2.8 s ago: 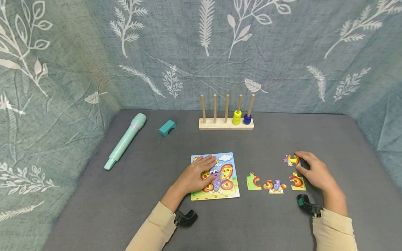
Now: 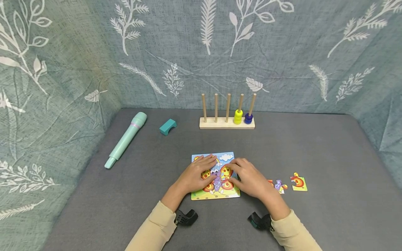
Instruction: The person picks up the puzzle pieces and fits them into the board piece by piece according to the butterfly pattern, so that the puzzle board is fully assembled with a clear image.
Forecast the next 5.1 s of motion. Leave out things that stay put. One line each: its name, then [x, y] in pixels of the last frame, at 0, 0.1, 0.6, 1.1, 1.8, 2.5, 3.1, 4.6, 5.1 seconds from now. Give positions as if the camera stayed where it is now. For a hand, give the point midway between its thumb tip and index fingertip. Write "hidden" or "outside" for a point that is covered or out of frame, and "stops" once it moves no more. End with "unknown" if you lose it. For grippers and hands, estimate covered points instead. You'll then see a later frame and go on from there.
green corner puzzle piece: hidden hidden hidden hidden [254, 182] [253, 181] [236, 186] [199, 187] [199, 187]
right hand: [218, 172] [216, 173] [213, 178] [220, 175] [246, 180] [246, 181] [229, 185] [195, 185] [201, 182]

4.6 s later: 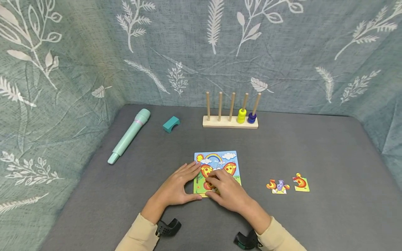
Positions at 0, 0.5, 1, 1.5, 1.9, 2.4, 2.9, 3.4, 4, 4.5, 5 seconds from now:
puzzle piece with purple butterfly body: [278, 186] [278, 186] [278, 186] [279, 186] [279, 187] [277, 185] [259, 185] [229, 185] [218, 186] stops
right hand: [198, 184] [203, 181] [249, 179] [269, 184] [269, 185] [268, 183] [251, 184] [222, 183] [211, 183] stops

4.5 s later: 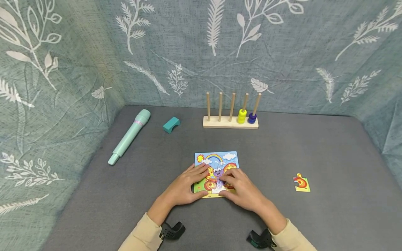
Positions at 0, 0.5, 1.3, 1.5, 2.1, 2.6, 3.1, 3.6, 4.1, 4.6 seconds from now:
corner puzzle piece with orange wing: [302, 183] [302, 183] [302, 183] [302, 183] [302, 183] [302, 181] [300, 179] [292, 177] [260, 184] [234, 187]
right hand: [211, 184] [212, 183] [252, 176] [267, 175] [290, 179] [289, 179] [289, 177] [280, 176] [250, 182] [225, 184]

